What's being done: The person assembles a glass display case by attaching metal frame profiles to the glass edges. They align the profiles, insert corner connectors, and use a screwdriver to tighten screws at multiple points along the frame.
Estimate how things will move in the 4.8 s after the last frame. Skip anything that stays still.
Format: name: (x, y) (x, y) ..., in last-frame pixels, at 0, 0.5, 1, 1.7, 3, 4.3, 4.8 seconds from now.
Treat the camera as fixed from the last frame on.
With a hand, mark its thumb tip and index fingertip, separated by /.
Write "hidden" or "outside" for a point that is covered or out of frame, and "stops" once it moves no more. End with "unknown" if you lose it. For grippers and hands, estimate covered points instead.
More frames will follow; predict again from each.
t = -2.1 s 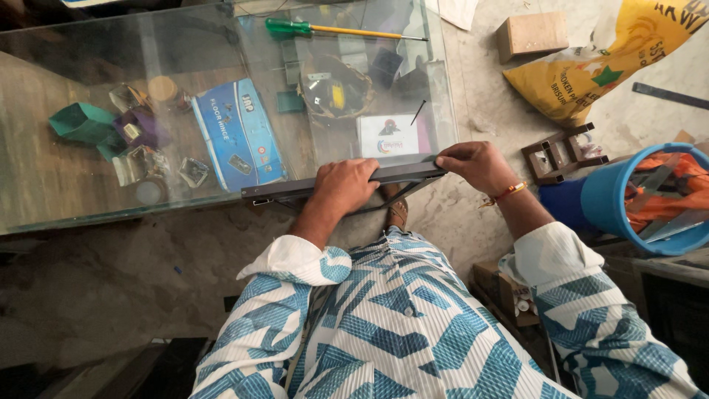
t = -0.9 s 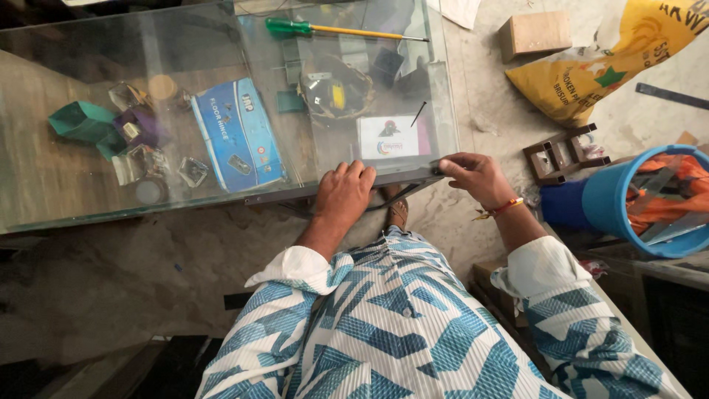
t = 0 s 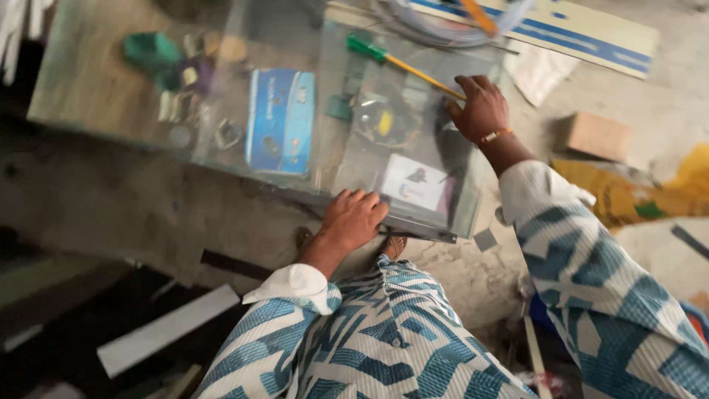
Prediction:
dark metal profile frame: (363, 217) (359, 213) (370, 209) (373, 207) (376, 205) stops
green-handled yellow screwdriver: (415, 73) (474, 84) (575, 274) (532, 255) (515, 227) (523, 235) (539, 229)
left hand: (374, 221)/(381, 211) (378, 211)/(382, 206) (387, 216)/(388, 207) (393, 205)/(395, 202) (395, 204)/(397, 203) (399, 203)/(401, 201) (400, 201)/(400, 201)
right hand: (446, 99)/(452, 78) (488, 133)/(485, 116) (647, 258)/(651, 250) (597, 232)/(614, 229) (542, 221)/(584, 193) (559, 218)/(622, 214) (579, 237)/(627, 226)

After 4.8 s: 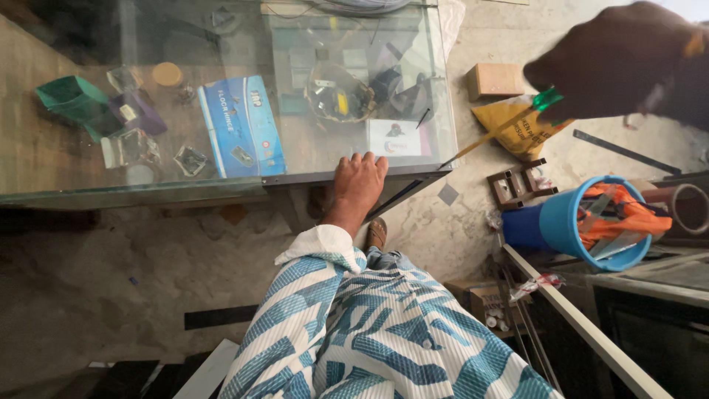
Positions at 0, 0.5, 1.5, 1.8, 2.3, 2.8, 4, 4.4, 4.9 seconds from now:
dark metal profile frame: (357, 175) (360, 175) (346, 184) (343, 186) (344, 187) (344, 187) stops
green-handled yellow screwdriver: (515, 120) (506, 119) (517, 106) (533, 106) (520, 108) (519, 122) (512, 119) (523, 120) (561, 110)
left hand: (379, 166)/(378, 166) (379, 166)/(378, 167) (365, 178)/(365, 176) (361, 190)/(363, 178) stops
right hand: (545, 116)/(574, 94) (543, 110)/(540, 91) (577, 52)/(539, 92) (548, 86)/(509, 101) (562, 54)/(514, 91) (569, 64)/(521, 86) (542, 80)/(512, 96) (551, 86)/(507, 102) (564, 114)/(537, 137)

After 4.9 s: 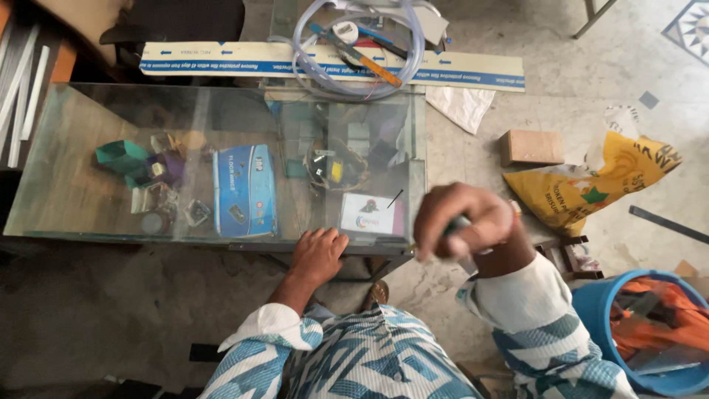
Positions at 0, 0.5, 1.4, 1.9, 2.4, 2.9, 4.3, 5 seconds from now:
green-handled yellow screwdriver: (445, 233) (415, 235) (437, 230) (416, 236) (413, 230) (430, 225) (475, 348) (483, 346)
long black screw: (394, 199) (394, 199) (394, 199) (394, 199) (394, 199) (394, 199) (394, 199) (381, 248)
left hand: (339, 258)/(342, 243) (340, 257)/(342, 241) (340, 257)/(342, 242) (340, 257)/(343, 244) (341, 258)/(343, 246) (340, 258)/(343, 246) (388, 219)/(376, 205) (393, 254)/(390, 251)
right hand: (441, 240)/(428, 254) (432, 213)/(408, 233) (456, 165)/(429, 173) (437, 197)/(411, 200) (421, 197)/(395, 213) (422, 199)/(402, 214) (451, 280)/(453, 278) (448, 295)/(443, 290)

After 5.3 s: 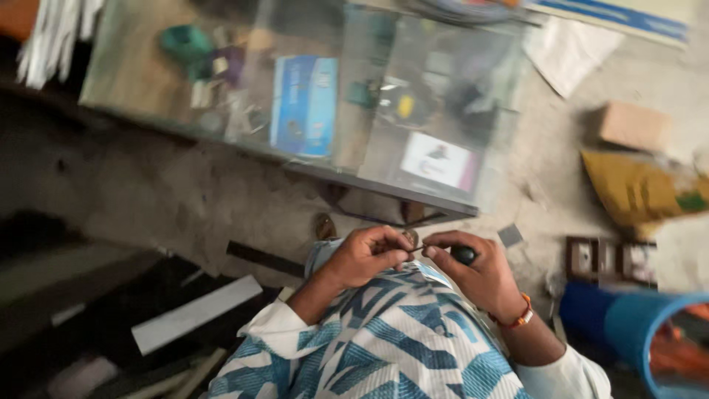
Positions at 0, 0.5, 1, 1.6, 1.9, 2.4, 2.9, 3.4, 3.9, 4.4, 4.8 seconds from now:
dark metal profile frame: (382, 190) (382, 190) (389, 193) (380, 199) (382, 200) (376, 199) (372, 198) (369, 199) (369, 198) (374, 202) (365, 200)
green-handled yellow screwdriver: (468, 260) (401, 235) (391, 220) (377, 214) (349, 203) (339, 198) (337, 198) (341, 205) (345, 212) (355, 216) (345, 210)
long black screw: (417, 249) (346, 229) (354, 205) (331, 190) (304, 184) (295, 183) (294, 185) (302, 190) (301, 191) hidden hidden
left hand: (402, 255)/(408, 247) (345, 230)/(347, 221) (325, 192)/(321, 167) (334, 206)/(332, 190) (337, 208)/(337, 191) (337, 210)/(333, 193) (335, 209)/(331, 192) (335, 210)/(331, 192) (334, 209)/(332, 193) (336, 213)/(337, 197) (330, 211)/(327, 194)
right hand: (431, 255)/(430, 243) (372, 233)/(378, 224) (371, 214)/(377, 208) (359, 209)/(364, 198) (333, 198)/(338, 189) (324, 196)/(327, 188) (322, 195)/(326, 187) (324, 202)/(331, 195) (324, 202)/(328, 194) (326, 204)/(339, 204) (326, 200)/(342, 205)

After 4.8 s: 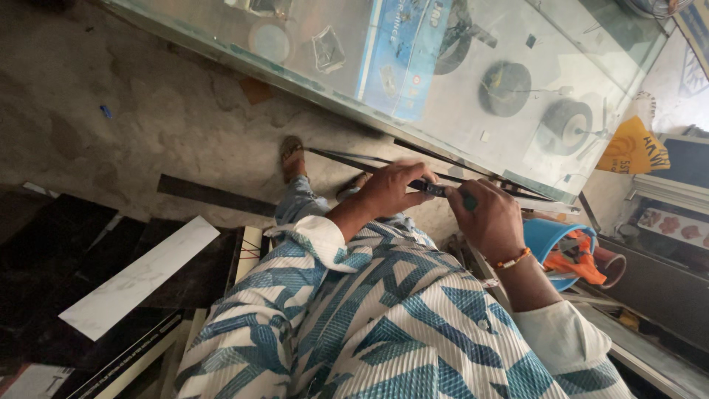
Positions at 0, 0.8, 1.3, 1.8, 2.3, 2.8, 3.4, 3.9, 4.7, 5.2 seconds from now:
dark metal profile frame: (487, 194) (565, 252) (594, 277) (585, 286) (586, 286) (596, 280) (602, 275) (598, 278) (592, 277) (592, 278)
green-handled yellow screwdriver: (476, 207) (572, 298) (591, 326) (588, 335) (592, 333) (602, 326) (600, 324) (593, 328) (593, 321) (591, 322)
left hand: (434, 197)/(434, 178) (531, 254)/(533, 239) (572, 283)/(578, 270) (570, 294)/(580, 280) (570, 296)/(581, 280) (579, 291)/(594, 272) (592, 284)/(602, 267) (591, 279)/(599, 266) (584, 273)/(585, 261) (581, 279)/(582, 263)
right hand: (449, 192)/(461, 196) (560, 260)/(564, 260) (595, 289)/(593, 296) (594, 303)/(591, 304) (597, 306)/(598, 305) (618, 297)/(612, 301) (621, 294)/(614, 297) (616, 299)/(609, 300) (615, 293)/(608, 294) (608, 298)/(602, 296)

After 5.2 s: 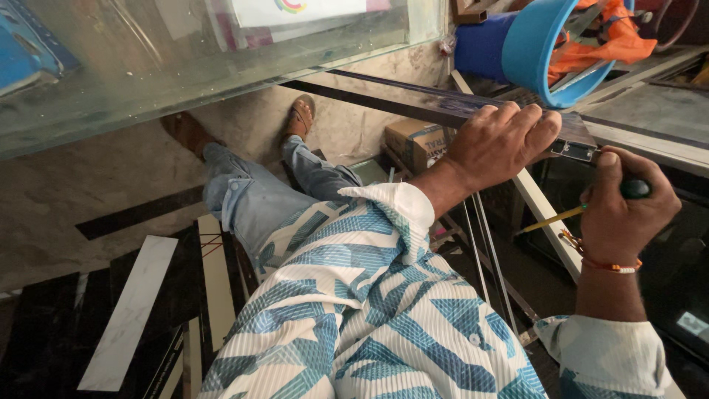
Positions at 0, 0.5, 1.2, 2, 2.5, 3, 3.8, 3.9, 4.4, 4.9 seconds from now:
dark metal profile frame: (573, 133) (561, 141) (339, 189) (268, 145) (240, 167) (218, 179) (210, 155) (175, 218) hidden (318, 269)
green-handled yellow screwdriver: (582, 208) (588, 201) (476, 283) hidden hidden hidden hidden hidden hidden hidden
left hand: (555, 141)/(550, 113) (531, 161)/(538, 130) (206, 215)/(196, 195) (98, 174)/(44, 135) (53, 181)/(28, 152) (30, 192)/outside outside outside unknown
right hand: (608, 156)/(599, 154) (587, 154)/(580, 164) (457, 254)/(465, 225) unknown

